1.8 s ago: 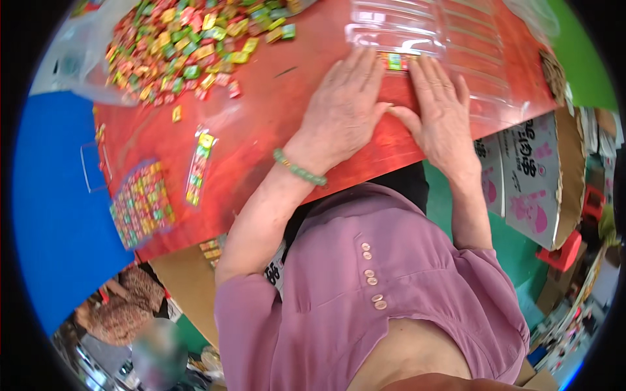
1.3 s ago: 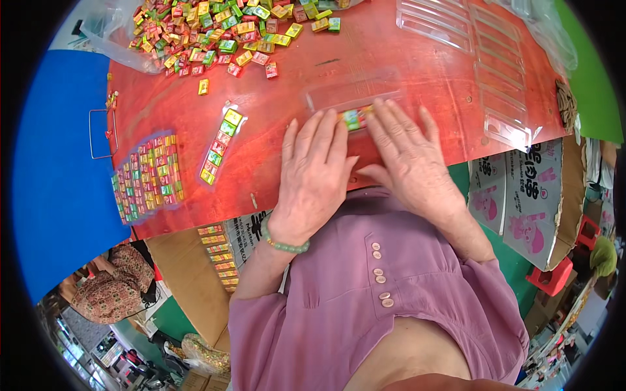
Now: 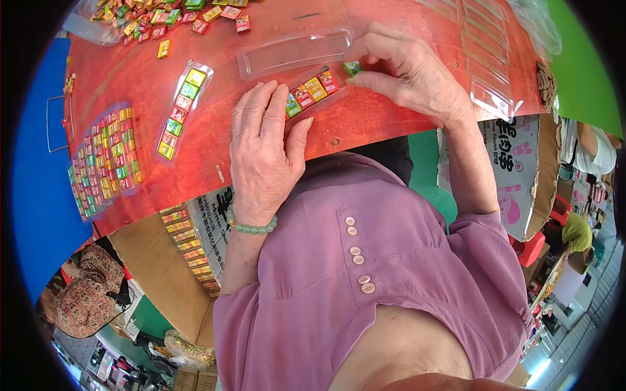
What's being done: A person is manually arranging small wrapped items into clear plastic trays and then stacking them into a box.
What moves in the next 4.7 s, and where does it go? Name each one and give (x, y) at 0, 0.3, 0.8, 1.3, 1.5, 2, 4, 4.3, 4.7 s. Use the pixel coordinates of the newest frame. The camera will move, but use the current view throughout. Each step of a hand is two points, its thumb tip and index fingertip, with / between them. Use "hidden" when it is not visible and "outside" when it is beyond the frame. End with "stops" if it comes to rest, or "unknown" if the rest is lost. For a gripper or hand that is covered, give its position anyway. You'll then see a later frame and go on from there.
clear tray filled with candies: (307, 94) (310, 92) (313, 96) (222, 119) (193, 100) (194, 96) hidden hidden hidden
clear tray filled with candies: (182, 112) (182, 112) (182, 112) (182, 112) (182, 112) hidden (186, 104) (165, 129) (165, 138)
green wrapped candy: (352, 67) (340, 71) (341, 77) (240, 92) (207, 75) (205, 69) hidden hidden hidden
left hand: (302, 120)/(283, 85) (303, 119)/(285, 84) (301, 126)/(293, 91) (228, 149)/(206, 122) (200, 129)/(178, 106) (205, 122)/(180, 102) (203, 113)/(178, 99) (179, 130)/(153, 119) (239, 50)/(214, 20)
right hand: (356, 81)/(348, 61) (347, 82)/(344, 68) (350, 92)/(347, 81) (274, 105)/(268, 98) (260, 101)/(261, 100) (274, 101)/(278, 101) (268, 120)/(267, 114) (268, 122)/(269, 113) (306, 40)/(303, 26)

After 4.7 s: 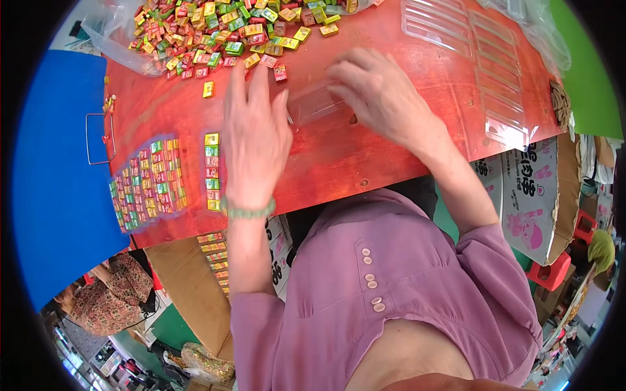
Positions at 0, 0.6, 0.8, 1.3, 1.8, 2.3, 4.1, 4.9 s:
clear plastic tray: (328, 98) (414, 143) stops
green wrapped candy: hidden (314, 48) (348, 62) stops
red wrapped candy: (280, 72) (315, 97) (326, 106) (326, 105) (336, 111) (340, 114) (340, 114) (316, 101)
red wrapped candy: hidden hidden hidden (319, 90) (321, 95) (329, 99) (320, 115) (305, 109)
yellow wrapped candy: hidden hidden (353, 70) (361, 76) (367, 77) (365, 80) (384, 85) (348, 115)
yellow wrapped candy: hidden hidden hidden hidden hidden hidden (403, 96) (364, 110)
yellow wrapped candy: hidden (319, 71) (343, 90) stops
orange-yellow wrapped candy: hidden (325, 58) (339, 73) stops
left hand: (280, 96)/(256, 67) (312, 77)/(304, 54) (323, 84)/(317, 57) (320, 111)/(317, 88) (328, 109)/(324, 85) (325, 109)/(328, 88) (334, 127)/(320, 106) (315, 111)/(309, 96)
right hand: (337, 88)/(335, 76) (329, 64)/(322, 47) (354, 76)/(356, 59) (360, 79)/(375, 71) (362, 82)/(364, 69) (370, 89)/(365, 73) (420, 99)/(405, 79) (365, 120)/(353, 101)

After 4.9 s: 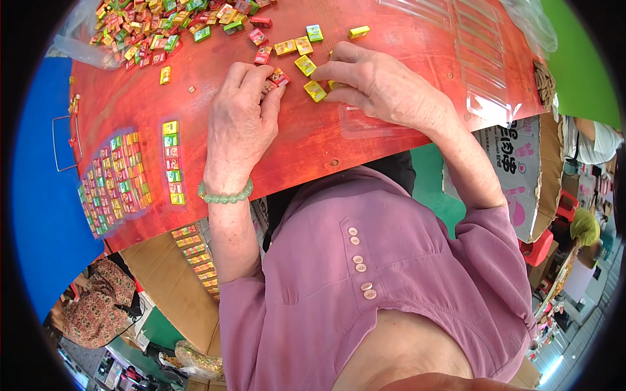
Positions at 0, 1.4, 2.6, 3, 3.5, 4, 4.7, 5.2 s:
yellow wrapped candy: (315, 91) (330, 88) stops
yellow wrapped candy: (333, 84) (339, 55) (339, 55) (335, 50) (339, 54) (336, 54) (333, 50) (345, 64)
yellow wrapped candy: hidden (362, 57) (351, 66) (346, 59) (348, 59) (350, 59) (347, 56) (357, 62)
left hand: (278, 88)/(271, 72) (281, 88)/(275, 68) (283, 86)/(275, 73) (288, 90)/(281, 75) (281, 96)/(278, 76) (274, 88)/(263, 77) (285, 95)/(268, 72) (290, 95)/(283, 79)
right hand: (335, 95)/(320, 75) (356, 60)/(356, 43) (350, 73)/(345, 50) (336, 60)/(339, 41) (335, 63)/(336, 46) (337, 62)/(339, 39) (332, 63)/(337, 43) (350, 67)/(344, 48)

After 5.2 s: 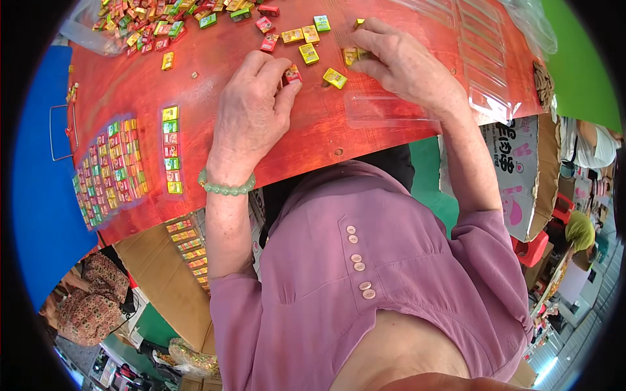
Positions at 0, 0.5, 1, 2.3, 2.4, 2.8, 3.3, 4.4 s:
green wrapped candy: (322, 22) (322, 22) (322, 22) (334, 21) (350, 13) (388, 33) (370, 39) (348, 64)
red wrapped candy: (291, 75) (303, 88) hidden (279, 93) (278, 94) (277, 95) (277, 95) hidden
yellow wrapped candy: (335, 78) (317, 85) (304, 81) (289, 86) (288, 87) (287, 88) (288, 87) (299, 82)
yellow wrapped candy: (350, 56) (330, 79) (319, 80) (304, 87) (304, 87) (304, 87) (304, 87) (310, 76)
yellow wrapped candy: (363, 54) (342, 73) hidden (318, 83) (318, 83) (318, 83) (318, 83) (322, 72)
yellow wrapped candy: (360, 22) (360, 22) (360, 22) (360, 22) (360, 22) (360, 22) (349, 42) (333, 67)
left hand: (294, 84)/(288, 68) (311, 98)/(301, 71) (299, 94)/(293, 74) (290, 102)/(280, 79) (289, 101)/(278, 79) (287, 102)/(276, 80) (296, 103)/(281, 75) (304, 93)/(298, 69)
right hand: (355, 59)/(349, 40) (339, 84)/(323, 64) (326, 87)/(317, 67) (337, 25)/(327, 11) (353, 23)/(347, 9) (388, 37)/(379, 24) (363, 52)/(352, 33) (337, 76)/(323, 56)

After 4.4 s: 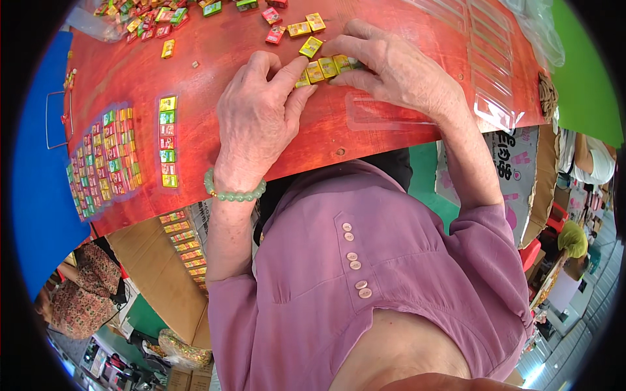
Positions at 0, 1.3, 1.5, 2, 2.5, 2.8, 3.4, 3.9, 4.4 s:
clear plastic tray: (394, 112) (394, 112) (394, 112) (399, 109) (396, 108) (395, 107) (393, 98) (383, 98) (342, 101)
red wrapped candy: hidden hidden hidden hidden hidden hidden hidden (367, 95) (326, 104)
yellow wrapped candy: (302, 77) (394, 107) (401, 106) (398, 107) (396, 108) (395, 106) (394, 96) (382, 97) (338, 103)
yellow wrapped candy: (314, 71) (404, 107) (410, 106) (407, 111) (409, 110) (409, 109) (407, 100) (396, 100) (355, 103)
yellow wrapped candy: (328, 67) (414, 106) (420, 106) (419, 112) (419, 112) (419, 112) (418, 104) (407, 103) (369, 102)
yellow wrapped candy: (341, 64) (434, 110) (438, 110) (436, 117) (434, 117) (433, 115) (431, 107) (420, 106) (383, 101)
left hand: (307, 88)/(302, 64) (390, 116)/(390, 95) (393, 125)/(397, 96) (388, 131)/(395, 99) (384, 130)/(388, 99) (374, 126)/(384, 98) (381, 135)/(387, 81) (385, 142)/(370, 65) (346, 148)/(319, 83)
right hand: (342, 73)/(329, 51) (413, 114)/(416, 93) (415, 117)/(423, 96) (415, 125)/(422, 101) (414, 125)/(426, 103) (411, 132)/(426, 107) (406, 139)/(423, 104) (399, 142)/(414, 103) (365, 150)/(378, 99)

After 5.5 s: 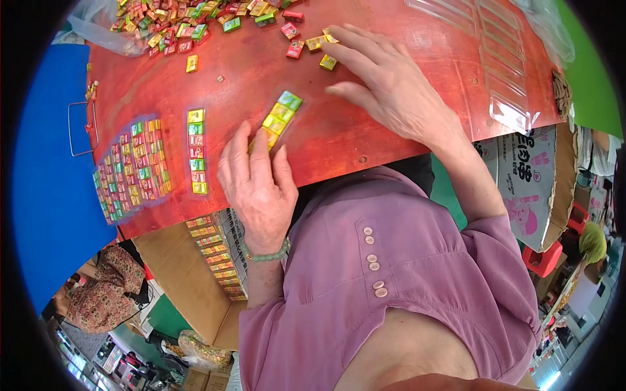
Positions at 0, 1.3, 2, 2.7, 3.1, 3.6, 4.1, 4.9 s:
clear plastic tray: (271, 127) (226, 144) stops
green wrapped candy: (290, 101) (227, 106) stops
yellow wrapped candy: (267, 136) (225, 146) stops
yellow wrapped candy: (274, 124) (226, 133) stops
yellow wrapped candy: (282, 112) (226, 119) stops
orange-yellow wrapped candy: (192, 64) hidden (318, 77) (325, 92) (329, 100) hidden hidden (338, 110)
green wrapped candy: hidden (257, 26) (321, 33) stops
orange-yellow wrapped candy: hidden hidden hidden (398, 95) (393, 108) (397, 111) (396, 111) (389, 112)
orange-yellow wrapped candy: hidden hidden hidden hidden (410, 98) (415, 101) (417, 98) (411, 116)
left hand: (283, 147)/(267, 127) (214, 56)/(200, 47) (308, 77)/(310, 53) (327, 105)/(319, 83) (335, 110)/(322, 90) (333, 108)/(335, 85) (339, 102)/(342, 84) (346, 111)/(340, 97)
right hand: (338, 91)/(329, 44) (267, 26)/(270, 12) (360, 54)/(355, 40) (402, 94)/(397, 73) (404, 108)/(401, 84) (409, 111)/(407, 86) (412, 108)/(412, 90) (405, 127)/(400, 108)

